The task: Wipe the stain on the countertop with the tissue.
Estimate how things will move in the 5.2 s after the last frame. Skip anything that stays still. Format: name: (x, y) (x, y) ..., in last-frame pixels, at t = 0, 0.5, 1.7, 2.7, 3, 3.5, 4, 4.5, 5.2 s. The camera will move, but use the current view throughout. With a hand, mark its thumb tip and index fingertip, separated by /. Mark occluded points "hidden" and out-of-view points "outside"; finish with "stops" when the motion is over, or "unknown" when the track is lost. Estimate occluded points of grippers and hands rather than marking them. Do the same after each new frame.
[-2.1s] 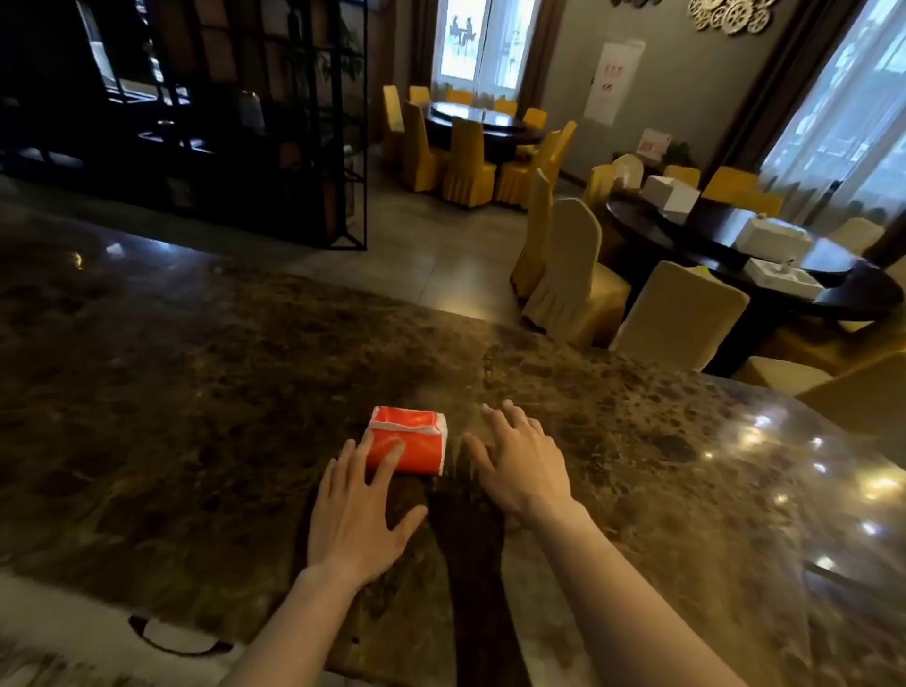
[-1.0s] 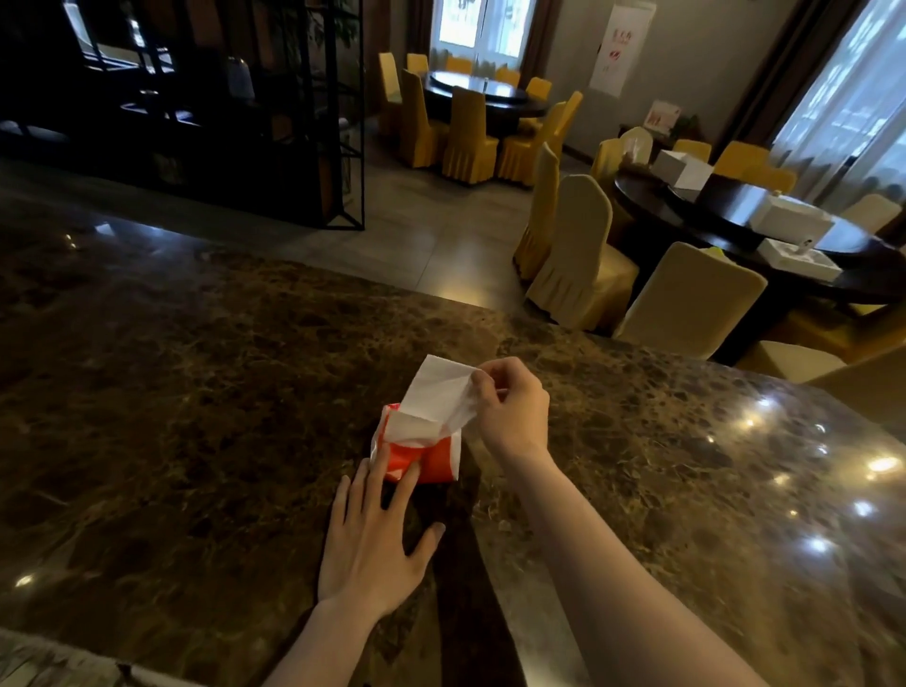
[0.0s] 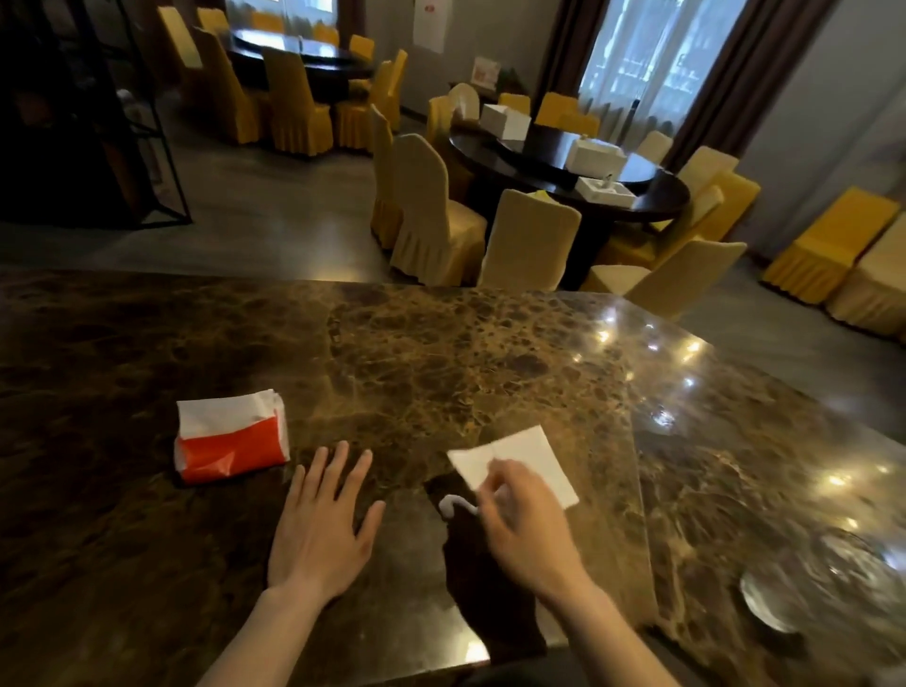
white tissue: (515, 467) (491, 511) (450, 472) (481, 451) (460, 454) (486, 453) (514, 431) (476, 477) (446, 509)
left hand: (380, 497)/(364, 445) (380, 496)/(364, 447) (380, 498)/(363, 448) (379, 497)/(364, 448) (379, 497)/(364, 449) (380, 497)/(363, 448) (379, 497)/(364, 448) (380, 497)/(366, 449) (363, 519)/(337, 460)
right hand: (481, 487)/(483, 492) (463, 525)/(475, 480) (446, 513)/(426, 482) (489, 444)/(484, 428) (462, 465)/(456, 460) (488, 471)/(475, 467) (530, 438)/(517, 424) (482, 479)/(472, 481) (458, 507)/(449, 486)

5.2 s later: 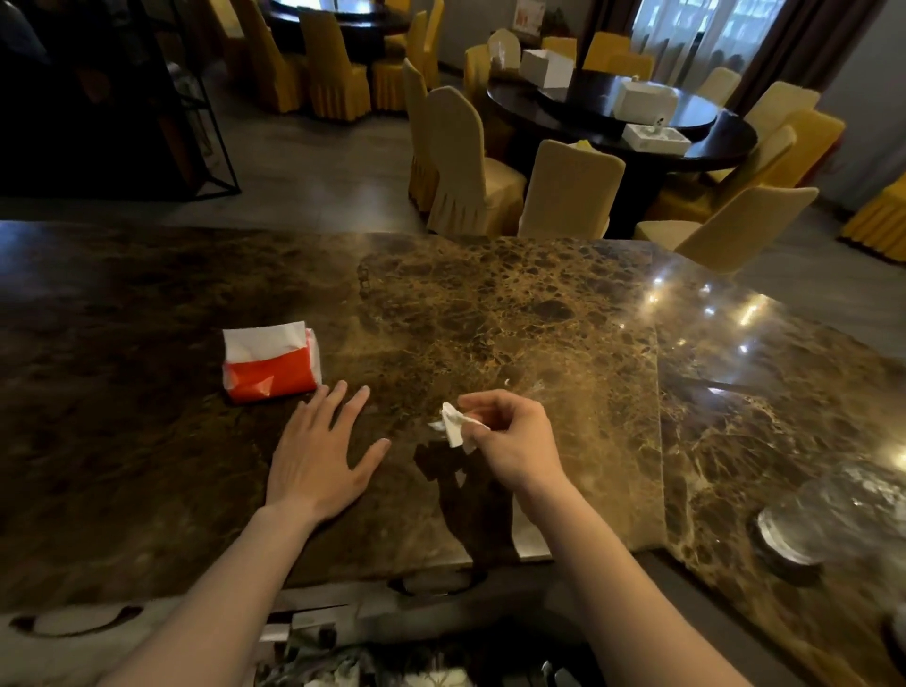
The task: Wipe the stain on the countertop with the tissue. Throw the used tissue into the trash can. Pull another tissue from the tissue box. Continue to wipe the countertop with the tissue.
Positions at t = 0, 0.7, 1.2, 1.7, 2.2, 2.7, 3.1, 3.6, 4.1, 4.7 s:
red and white tissue pack: (272, 365) (272, 365) (272, 365) (272, 365) (272, 365) (272, 365) (285, 355) stops
white tissue: (457, 425) (280, 671) hidden hidden hidden hidden hidden hidden hidden hidden
white tissue: (265, 341) (265, 341) (265, 341) (265, 341) (265, 341) (248, 309) (273, 274) (551, 359) (475, 423) (438, 430)
left hand: (385, 437)/(363, 386) (306, 493)/(285, 434) (306, 492)/(286, 435) (314, 490)/(290, 430) (326, 455)/(300, 398) (326, 455)/(300, 396) (324, 455)/(301, 400) (325, 458)/(300, 401) (325, 459)/(301, 403) (385, 439)/(361, 384)
right hand: (470, 427)/(461, 407) (293, 667)/(281, 651) outside/(287, 686) (312, 403)/(312, 410) (269, 335)/(266, 297) (258, 279)/(263, 282) (313, 228)/(314, 239) (603, 334)/(591, 345) (451, 418)/(458, 394) (425, 447)/(430, 407)

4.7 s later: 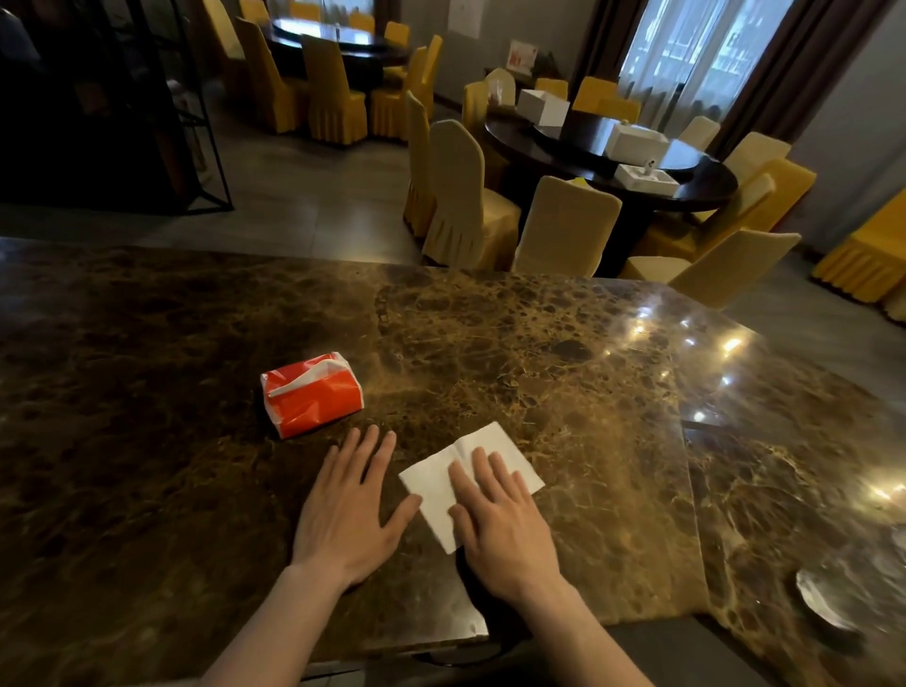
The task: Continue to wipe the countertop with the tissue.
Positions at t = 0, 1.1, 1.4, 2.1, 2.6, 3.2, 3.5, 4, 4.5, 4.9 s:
white tissue: (469, 480) (491, 459) (571, 467) (491, 456) (466, 434) (469, 450) (575, 442) (570, 433) (577, 447) (506, 458)
right hand: (458, 500)/(460, 455) (484, 479)/(478, 446) (560, 480)/(562, 448) (488, 477)/(487, 441) (467, 464)/(460, 433) (461, 487)/(452, 456) (568, 464)/(557, 448) (572, 461)/(554, 448) (590, 481)/(570, 457) (518, 492)/(500, 483)

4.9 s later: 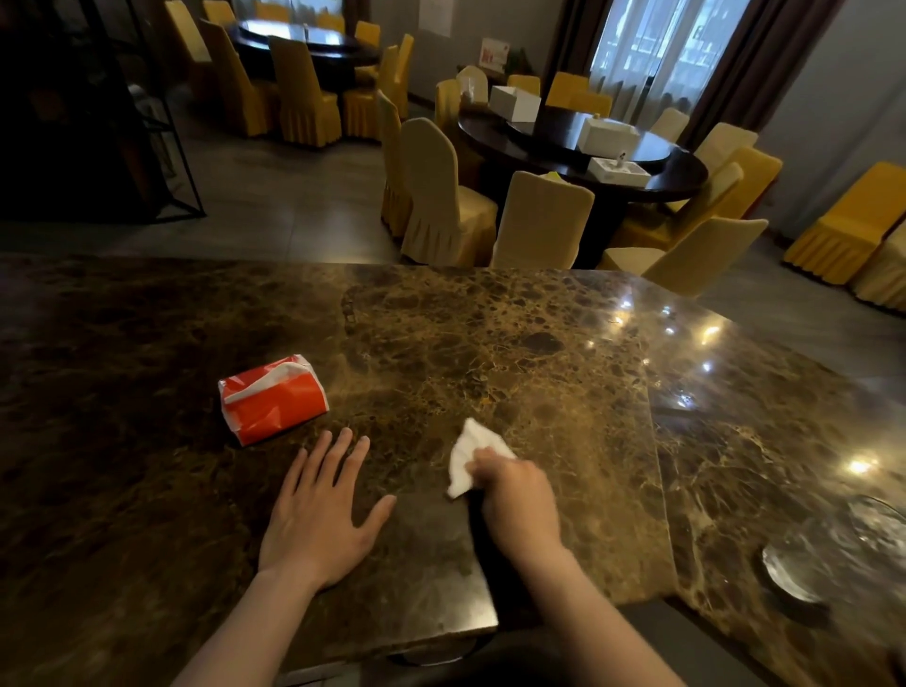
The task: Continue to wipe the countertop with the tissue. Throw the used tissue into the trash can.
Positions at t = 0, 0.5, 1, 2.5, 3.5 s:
white tissue: (474, 453) (520, 452) (446, 445) outside hidden
left hand: (389, 492)/(362, 432) (388, 493)/(362, 432) (390, 492)/(363, 432) (297, 557)/(265, 484) (291, 561)/(259, 490)
right hand: (487, 486)/(469, 479) (537, 467)/(521, 449) (447, 454)/(441, 462) (325, 668)/outside outside

